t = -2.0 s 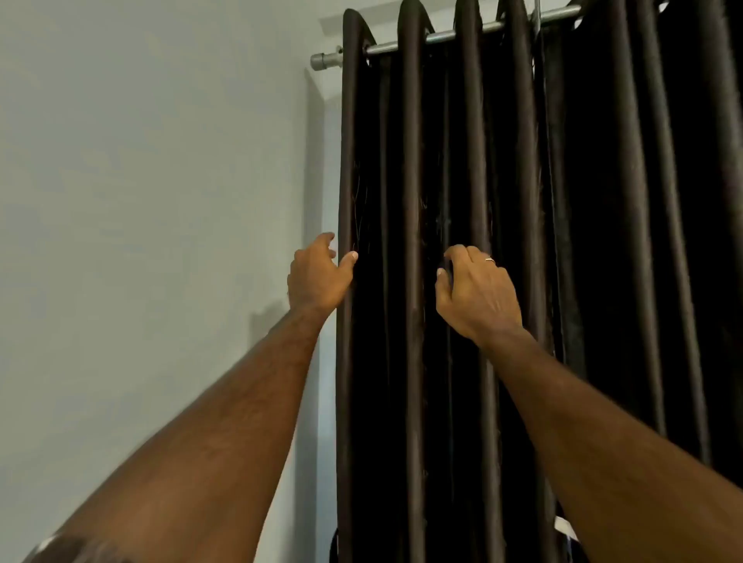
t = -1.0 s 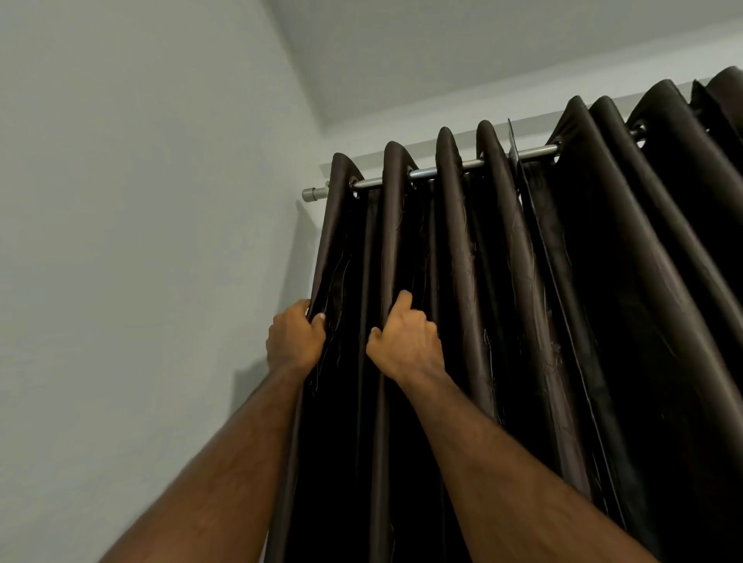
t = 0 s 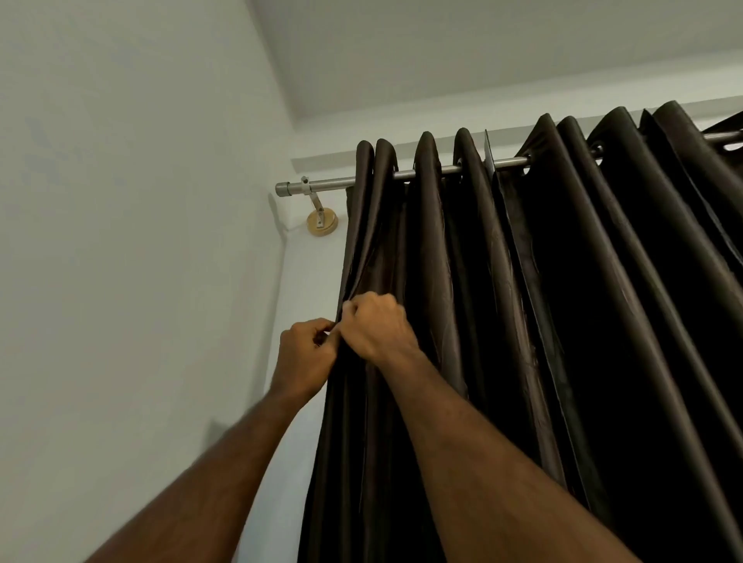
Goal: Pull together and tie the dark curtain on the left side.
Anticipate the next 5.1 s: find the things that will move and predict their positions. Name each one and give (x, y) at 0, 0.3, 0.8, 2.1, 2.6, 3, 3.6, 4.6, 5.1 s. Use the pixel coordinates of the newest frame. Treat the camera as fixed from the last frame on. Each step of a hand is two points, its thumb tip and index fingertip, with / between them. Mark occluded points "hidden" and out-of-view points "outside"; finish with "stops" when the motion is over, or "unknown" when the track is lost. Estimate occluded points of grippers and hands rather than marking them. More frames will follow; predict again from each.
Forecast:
dark brown curtain panel: (412, 342) (423, 339) (382, 338) (362, 404) outside outside outside outside outside
left hand: (345, 324)/(347, 339) (374, 335)/(359, 350) (334, 339)/(345, 334) (365, 391)/(357, 369) outside outside outside outside outside
right hand: (342, 306)/(350, 320) (432, 282)/(464, 258) (345, 296)/(347, 294) (371, 359)/(376, 342) outside outside outside outside outside

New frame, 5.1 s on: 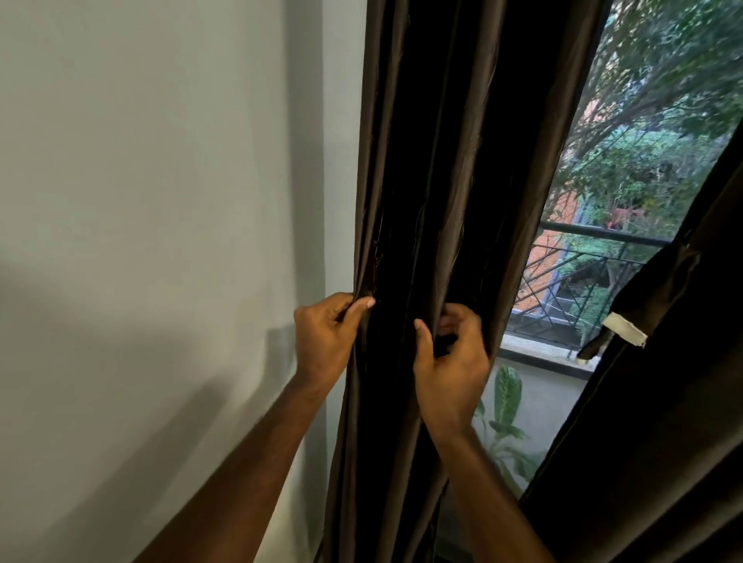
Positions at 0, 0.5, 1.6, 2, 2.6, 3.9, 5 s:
dark brown curtain panel: (435, 261) (445, 278) (416, 279) (427, 280) (412, 282) (426, 274) (408, 267)
left hand: (367, 296)/(360, 319) (377, 306)/(381, 319) (367, 303)/(357, 332) (369, 309)/(365, 333) (383, 316)/(381, 343) (389, 334)/(392, 320) (369, 304)/(363, 317)
right hand: (423, 321)/(442, 313) (398, 328)/(395, 334) (435, 351)/(467, 335) (456, 345)/(453, 350) (395, 347)/(390, 350) (419, 313)/(421, 332) (435, 324)/(437, 327)

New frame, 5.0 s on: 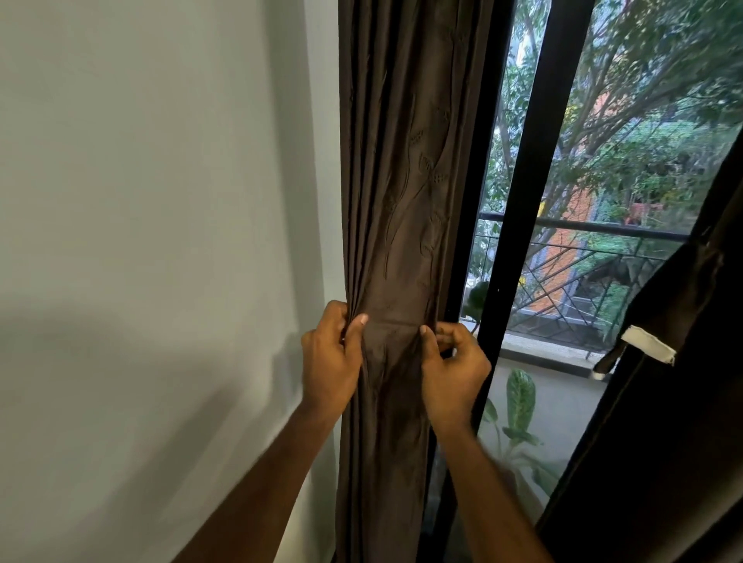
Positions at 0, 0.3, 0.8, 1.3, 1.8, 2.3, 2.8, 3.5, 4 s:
dark brown curtain panel: (397, 273) (406, 271) (398, 277) (391, 273) (380, 273) (370, 277) (362, 277) (364, 278) (368, 275)
left hand: (358, 312)/(352, 325) (367, 318)/(368, 326) (361, 316)/(359, 326) (351, 317)/(350, 319) (356, 326)/(364, 321) (349, 326)/(350, 332) (336, 324)/(330, 338) (333, 318)/(334, 326) (354, 324)/(354, 336)
right hand: (428, 329)/(428, 333) (390, 343)/(385, 344) (388, 355)/(374, 337) (416, 337)/(417, 342) (369, 352)/(361, 346) (380, 356)/(370, 342) (389, 330)/(408, 312) (359, 361)/(357, 355) (348, 353)/(343, 349)

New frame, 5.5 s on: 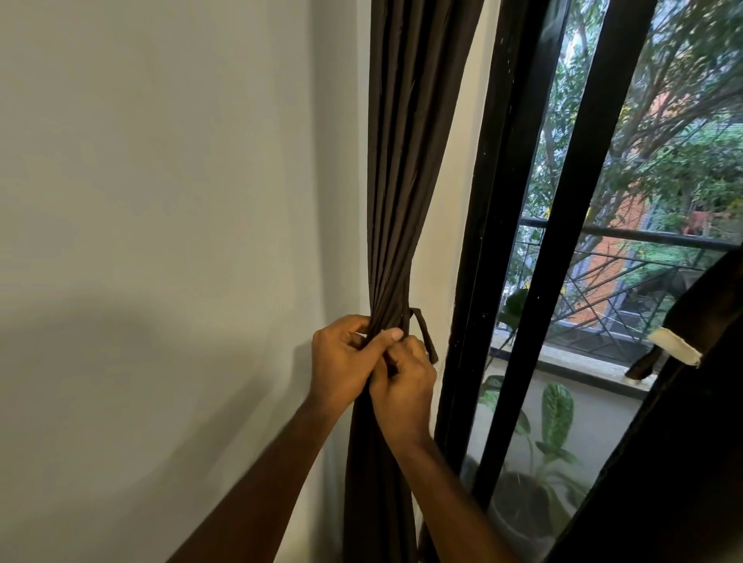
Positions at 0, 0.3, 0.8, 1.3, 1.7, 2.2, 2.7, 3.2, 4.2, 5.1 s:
dark brown curtain panel: (391, 273) (383, 273) (383, 271) (411, 277) (414, 279) (433, 281) (433, 287) (436, 287) (428, 289) (427, 296)
brown fabric tie-back strap: (424, 331) (411, 322) (421, 324) (387, 345) (355, 365) (405, 376) (426, 356) (426, 350) (421, 339) (422, 336)
left hand: (389, 326)/(386, 332) (373, 325)/(373, 341) (361, 322)/(359, 338) (379, 345)/(396, 343) (365, 350)/(375, 363) (400, 343)/(426, 348) (418, 336)/(434, 346) (414, 330)/(438, 336) (420, 344)/(418, 369) (418, 341)/(418, 354)
right hand: (379, 347)/(373, 340) (413, 342)/(413, 326) (426, 328)/(418, 329) (388, 334)/(393, 319) (397, 343)/(393, 327) (412, 320)/(430, 344) (440, 349)/(430, 344) (433, 344)/(418, 338) (421, 352)/(414, 349) (431, 334)/(437, 324)

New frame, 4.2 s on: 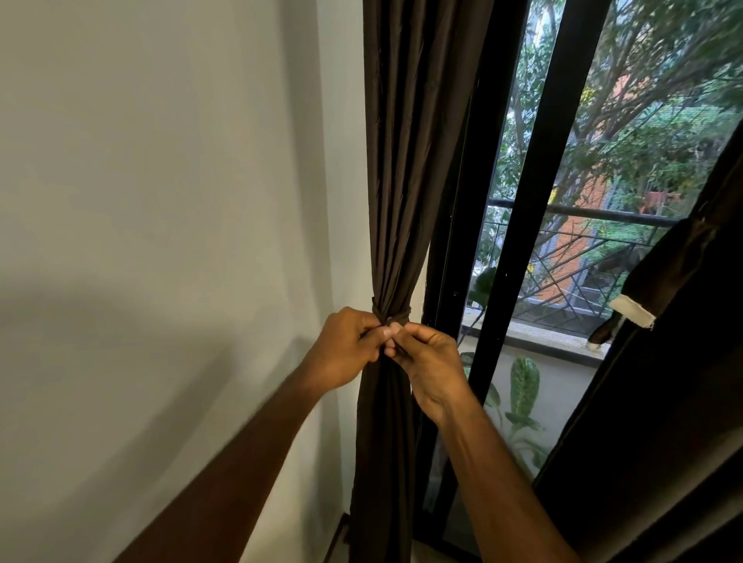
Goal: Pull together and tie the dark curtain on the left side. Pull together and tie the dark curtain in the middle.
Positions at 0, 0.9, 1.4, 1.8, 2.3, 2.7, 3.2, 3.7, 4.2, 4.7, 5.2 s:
dark brown curtain panel: (397, 267) (396, 276) (388, 277) (388, 275) (387, 277) (390, 274) (390, 272) (392, 248) hidden hidden hidden
brown fabric tie-back strap: (391, 318) (391, 314) (384, 319) (384, 326) (382, 323) (384, 319) (385, 310) (384, 294) (386, 268) hidden hidden
left hand: (390, 324)/(389, 349) (388, 320)/(389, 334) (388, 322)/(384, 334) (377, 320)/(377, 322) (368, 306)/(373, 323) (380, 314)/(384, 324) (345, 270)/(354, 287) (352, 247)/(350, 275) (473, 247)/(461, 258) outside unknown
right hand: (392, 331)/(385, 329) (400, 313)/(406, 302) (395, 322)/(386, 323) (391, 339)/(385, 340) (395, 320)/(398, 350) (381, 323)/(382, 352) (415, 330)/(434, 363) (411, 319)/(421, 342) (491, 282)/(495, 281) outside unknown

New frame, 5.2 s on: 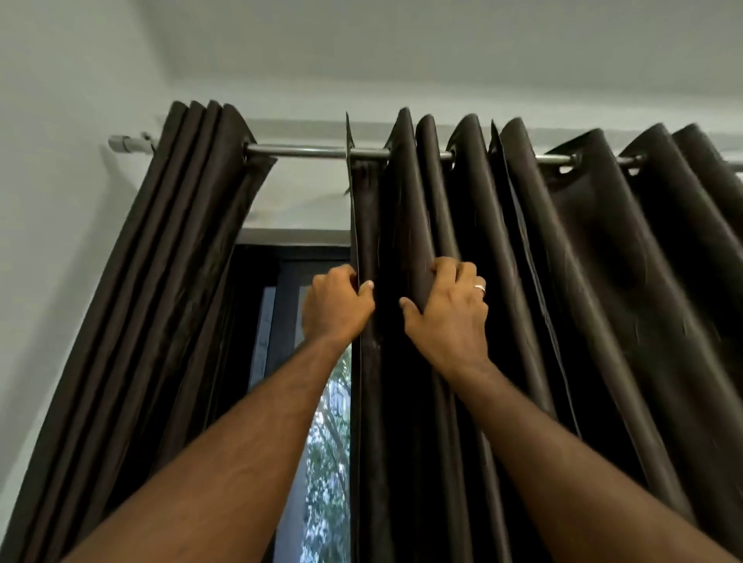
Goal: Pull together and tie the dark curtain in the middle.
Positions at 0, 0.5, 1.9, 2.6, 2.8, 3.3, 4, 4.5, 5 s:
dark brown curtain panel: (453, 337) (394, 312) (374, 312) (404, 310) (402, 312) (337, 316) (329, 317) (309, 506) outside
left hand: (371, 279)/(358, 287) (303, 258)/(302, 270) (315, 276)/(315, 272) (350, 280)/(340, 285) (344, 287)/(338, 287) (326, 282)/(323, 275) (325, 288)/(329, 275) (312, 428)/(323, 428) outside
right hand: (403, 301)/(433, 270) (385, 255)/(386, 250) (398, 258)/(413, 254) (368, 227)/(383, 237) (443, 255)/(466, 248) (328, 256)/(325, 267) (357, 264)/(353, 270) (354, 408)/(346, 354) outside

